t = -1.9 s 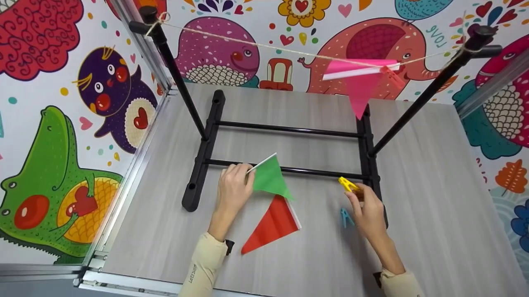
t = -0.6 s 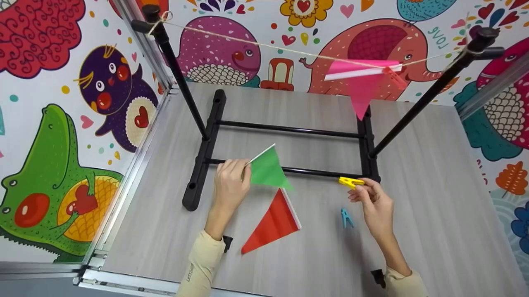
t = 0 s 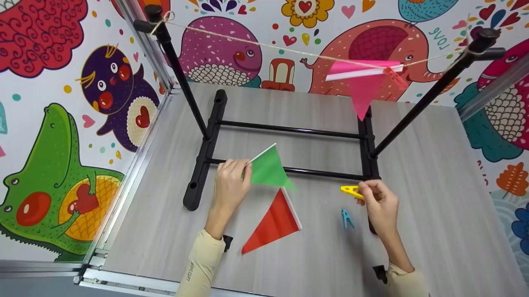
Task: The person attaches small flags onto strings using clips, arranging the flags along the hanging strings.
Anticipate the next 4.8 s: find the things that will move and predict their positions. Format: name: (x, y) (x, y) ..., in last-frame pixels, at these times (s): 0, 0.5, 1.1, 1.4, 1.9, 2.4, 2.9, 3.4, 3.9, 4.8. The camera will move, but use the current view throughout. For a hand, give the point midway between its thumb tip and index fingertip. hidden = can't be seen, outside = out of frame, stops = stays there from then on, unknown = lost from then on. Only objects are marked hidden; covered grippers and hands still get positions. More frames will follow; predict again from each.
green triangular flag: (269, 169) (270, 169) (270, 168) (271, 169) (269, 168) (270, 166) (270, 163) (274, 161) (276, 156) (279, 148)
yellow clothespin: (352, 191) (353, 191) (350, 187) (353, 182) (356, 177) (356, 173) (366, 164) (363, 165) (363, 160) (357, 166)
left hand: (250, 167) (250, 167) (251, 167) (251, 167) (249, 166) (250, 163) (251, 159) (252, 159) (254, 154) (254, 145)
right hand: (358, 190) (360, 189) (358, 188) (357, 189) (356, 184) (357, 181) (365, 173) (368, 169) (368, 166) (361, 172)

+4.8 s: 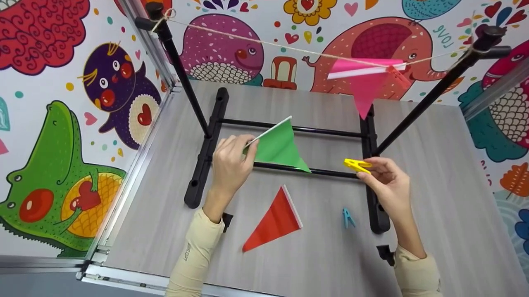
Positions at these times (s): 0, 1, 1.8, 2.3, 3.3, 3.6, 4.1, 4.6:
green triangular flag: (279, 147) (274, 137) (281, 125) (283, 123) (281, 103) (283, 94) (294, 97) (298, 89)
yellow clothespin: (358, 165) (362, 161) (373, 150) (375, 147) (378, 109) (377, 101) (373, 85) (369, 77)
left hand: (255, 144) (252, 134) (254, 121) (257, 112) (260, 91) (262, 86) (272, 80) (277, 71)
right hand: (363, 172) (364, 170) (375, 158) (377, 157) (386, 120) (389, 109) (386, 93) (382, 84)

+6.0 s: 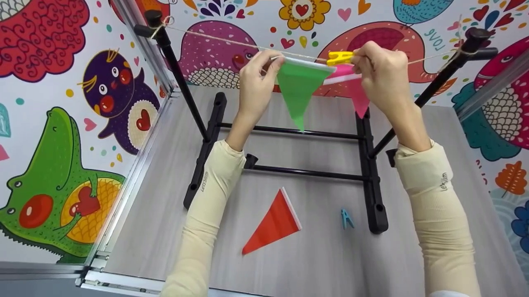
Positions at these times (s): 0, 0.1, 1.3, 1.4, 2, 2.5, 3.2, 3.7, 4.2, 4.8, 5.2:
yellow clothespin: (341, 58) (339, 58) (335, 57) (334, 58) (332, 61) (330, 63) stops
left hand: (284, 62) (283, 61) (280, 56) (280, 56) (281, 55) (279, 57) (269, 54) (267, 76) (269, 98) (273, 131) (281, 163)
right hand: (354, 59) (353, 58) (347, 57) (347, 57) (344, 59) (339, 57) (343, 51) (344, 78) (343, 103) (343, 131) (340, 154)

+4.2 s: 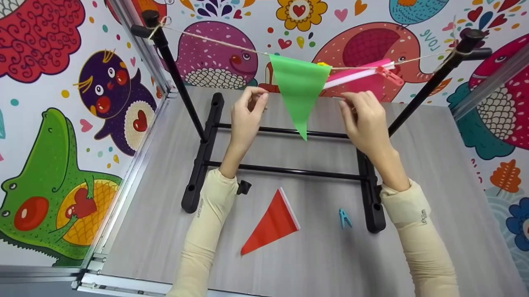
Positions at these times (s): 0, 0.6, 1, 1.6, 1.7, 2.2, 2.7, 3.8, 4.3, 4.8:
red triangular flag: (274, 224) (274, 224) (274, 224) (274, 224) (274, 224) (273, 227) (276, 226) (273, 213) (273, 209) (265, 203)
blue clothespin: (344, 217) (344, 217) (344, 217) (344, 217) (344, 217) (341, 215) (343, 215) (333, 205) stops
left hand: (267, 98) (271, 132) (279, 164) (286, 196) (289, 202) (283, 207) (262, 199) (256, 197) (253, 197) (243, 193)
right hand: (341, 103) (341, 131) (338, 153) (338, 183) (339, 189) (341, 211) (340, 221) (337, 213) stops

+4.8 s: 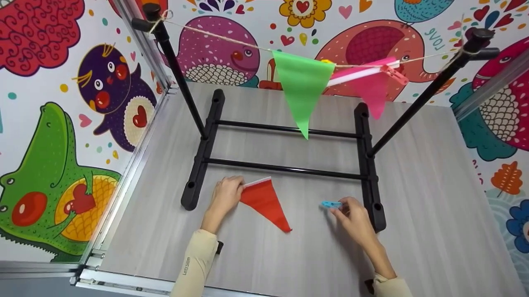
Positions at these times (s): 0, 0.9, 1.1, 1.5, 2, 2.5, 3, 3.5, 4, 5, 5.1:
red triangular flag: (265, 202) (257, 175) (252, 175) (251, 169) (244, 164) (245, 156) (236, 138) (239, 126) (239, 108) (235, 93) (235, 93)
blue clothespin: (331, 205) (334, 195) (336, 190) (341, 179) (339, 172) (338, 166) (338, 155) (343, 144) (341, 132) (345, 106) (344, 104)
left hand: (243, 190) (234, 169) (231, 165) (230, 161) (228, 151) (220, 140) (218, 125) (212, 113) (206, 96) (198, 76) (197, 74)
right hand: (334, 210) (338, 204) (341, 200) (345, 191) (345, 181) (348, 175) (349, 165) (353, 154) (353, 140) (358, 114) (358, 111)

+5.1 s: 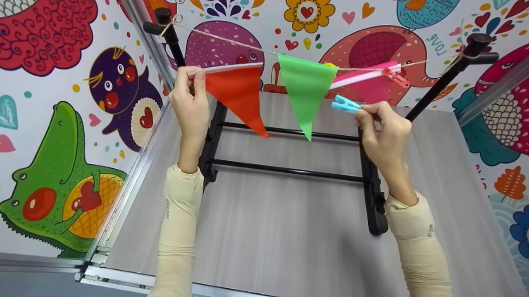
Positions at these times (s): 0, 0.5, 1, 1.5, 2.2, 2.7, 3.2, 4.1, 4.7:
red triangular flag: (241, 93) (242, 87) (242, 83) (240, 76) (243, 73) (242, 72) (239, 73) (236, 80) (238, 75)
blue clothespin: (346, 105) (336, 92) (326, 75) (312, 63) (287, 50) (274, 48) (270, 52) (269, 60) (272, 54)
left hand: (204, 75) (207, 68) (207, 61) (207, 49) (211, 41) (213, 39) (214, 41) (205, 35) (205, 38)
right hand: (360, 113) (351, 100) (339, 82) (325, 68) (301, 53) (287, 47) (282, 51) (281, 57) (283, 48)

